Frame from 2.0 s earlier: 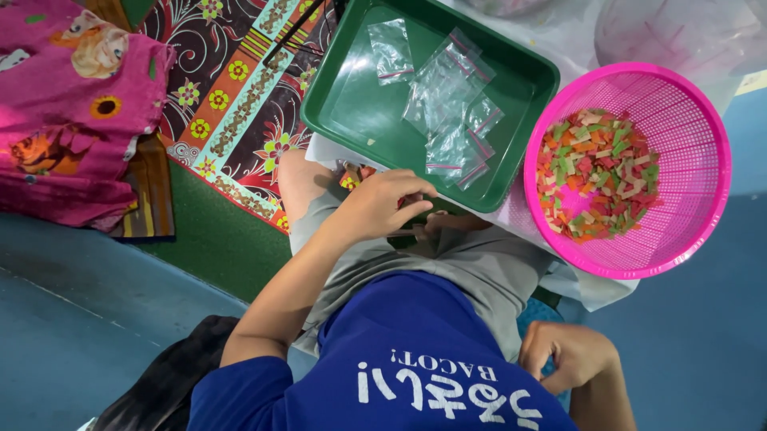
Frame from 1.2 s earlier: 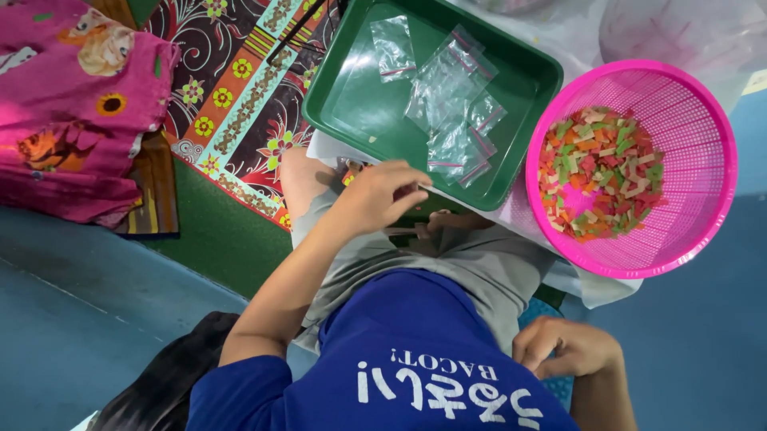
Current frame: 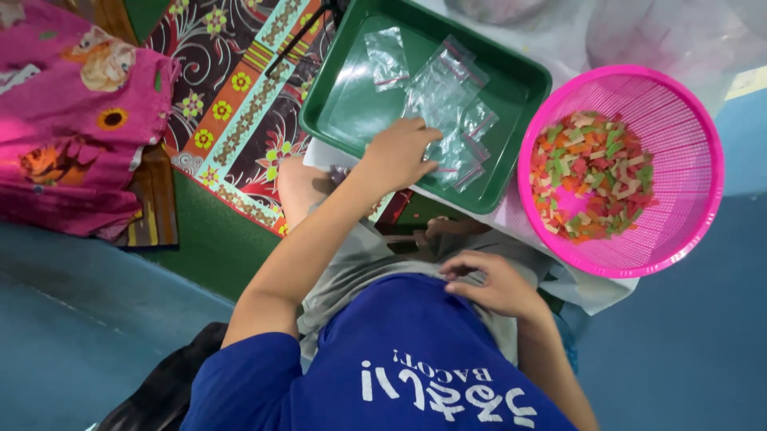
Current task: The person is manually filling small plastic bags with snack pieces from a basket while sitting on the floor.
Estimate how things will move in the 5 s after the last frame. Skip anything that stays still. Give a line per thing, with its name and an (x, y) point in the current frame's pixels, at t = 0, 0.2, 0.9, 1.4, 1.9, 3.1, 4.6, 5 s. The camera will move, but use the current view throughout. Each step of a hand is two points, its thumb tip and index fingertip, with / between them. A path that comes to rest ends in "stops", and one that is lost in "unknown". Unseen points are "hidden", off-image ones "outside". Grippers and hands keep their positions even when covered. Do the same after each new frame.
small clear zip bag: (446, 157) (446, 157) (446, 157) (446, 157) (446, 157) (422, 146) (480, 219) (486, 226)
small clear zip bag: hidden hidden hidden hidden hidden (414, 152) (440, 147) (440, 147)
left hand: (430, 165)/(435, 141) (431, 164)/(434, 153) outside outside (424, 115)/(426, 88) (390, 144)/(398, 135) (451, 203)/(465, 197) outside
right hand: (446, 293)/(443, 276) (432, 284)/(429, 270) (441, 277)/(433, 260) (441, 275)/(434, 260) (428, 275)/(420, 259) (416, 276)/(410, 265) (445, 215)/(449, 210) (468, 227)/(467, 222)

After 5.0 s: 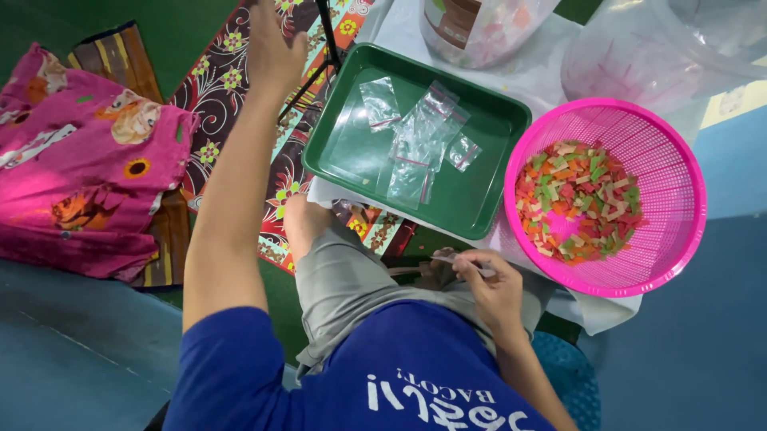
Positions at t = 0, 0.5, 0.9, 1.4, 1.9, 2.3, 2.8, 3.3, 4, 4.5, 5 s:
small clear zip bag: (461, 262) (470, 266) (459, 269) (438, 267) (432, 257) (441, 251) (432, 250) (435, 257) (433, 264) stops
left hand: (302, 38)/outside (281, 10)/(277, 3) (319, 52)/(303, 25) (412, 269)/(414, 258) (406, 258)/(408, 253) (417, 262)/(419, 257) (428, 280)/(427, 276) (426, 268)/(435, 265) (416, 274)/(423, 271) stops
right hand: (461, 264)/(460, 259) (464, 270)/(464, 264) (454, 272)/(457, 265) (431, 268)/(432, 262) (448, 271)/(454, 268) (435, 275)/(454, 274) (433, 274)/(439, 272) stops

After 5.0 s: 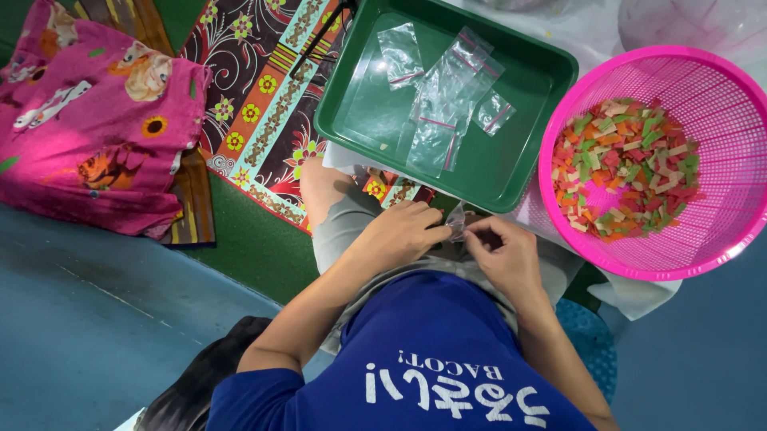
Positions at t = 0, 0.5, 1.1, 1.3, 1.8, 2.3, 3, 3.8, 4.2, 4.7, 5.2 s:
left hand: (439, 234)/(444, 232) (443, 235)/(444, 229) (435, 238)/(440, 232) (435, 238)/(438, 232) (433, 238)/(438, 232) (433, 237)/(437, 232) (429, 239)/(433, 234) stops
right hand: (465, 236)/(469, 231) (531, 219)/(539, 217) (549, 210)/(557, 206) stops

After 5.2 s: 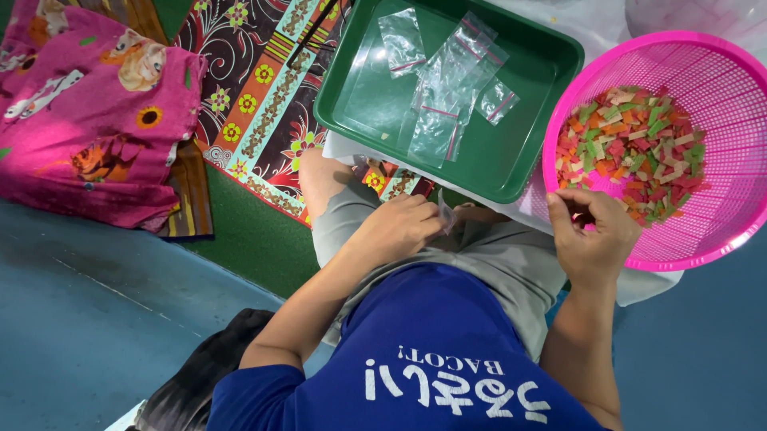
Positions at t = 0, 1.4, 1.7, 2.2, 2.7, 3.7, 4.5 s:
small clear zip bag: (446, 213) (446, 214) (447, 214) (447, 214) (446, 214) (427, 180) (414, 154)
left hand: (429, 230)/(443, 220) (433, 230)/(445, 222) (430, 230)/(446, 220) (431, 231)/(446, 221) (431, 231)/(446, 222) (431, 197)/(431, 192) (414, 156)/(415, 149)
right hand: (552, 198)/(561, 193) (552, 196)/(561, 191) (554, 195)/(563, 192) (553, 196)/(561, 193) (554, 196)/(562, 193) (575, 200)/(584, 183) (606, 171)/(610, 166)

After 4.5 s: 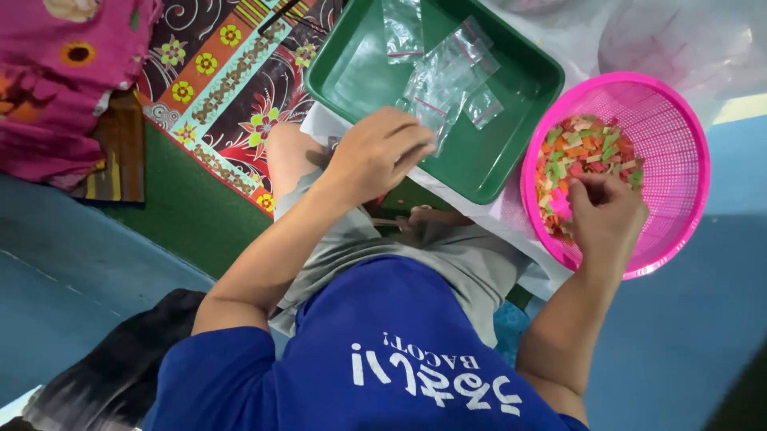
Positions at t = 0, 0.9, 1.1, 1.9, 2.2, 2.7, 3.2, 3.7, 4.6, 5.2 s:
small clear zip bag: (433, 142) (433, 150) (434, 150) (438, 137) (440, 125) (437, 119) (440, 129) (448, 143) (449, 154) (533, 116)
red-orange snack piece: hidden hidden (561, 183) (535, 153) (480, 115) (433, 111) hidden hidden hidden (519, 123)
left hand: (433, 144)/(434, 138) (432, 152)/(432, 151) (432, 153)/(433, 152) (438, 143)/(438, 135) (439, 132)/(441, 123) (433, 134)/(437, 123) (439, 127)/(427, 133) (443, 135)/(450, 140) (448, 147)/(445, 149) (432, 157)/(440, 136)
right hand: (570, 186)/(572, 182) (555, 200)/(554, 188) (561, 192)/(559, 181) (533, 164)/(540, 147) (481, 126)/(484, 111) (454, 114)/(452, 91) (451, 138)/(455, 104) (452, 153)/(456, 131) (454, 154)/(457, 151) (591, 125)/(584, 142)

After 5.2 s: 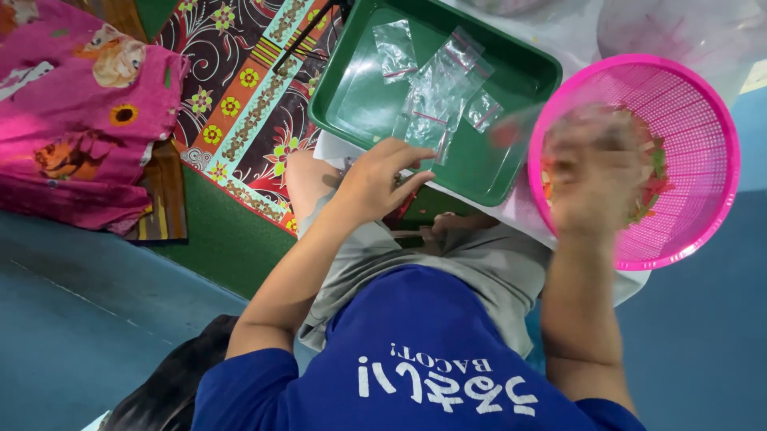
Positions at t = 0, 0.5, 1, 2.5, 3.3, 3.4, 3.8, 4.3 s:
small clear zip bag: (424, 132) (424, 132) (442, 126) (433, 128) (433, 130) (433, 121) (423, 134) (424, 140)
left hand: (428, 176)/(433, 155) (424, 185)/(427, 172) (432, 145)/(437, 119) (428, 130)/(422, 126) (425, 115)/(426, 122) stops
right hand: (576, 130)/(570, 147) (632, 3)/outside (448, 271)/(442, 255) (445, 254)/(439, 242) stops

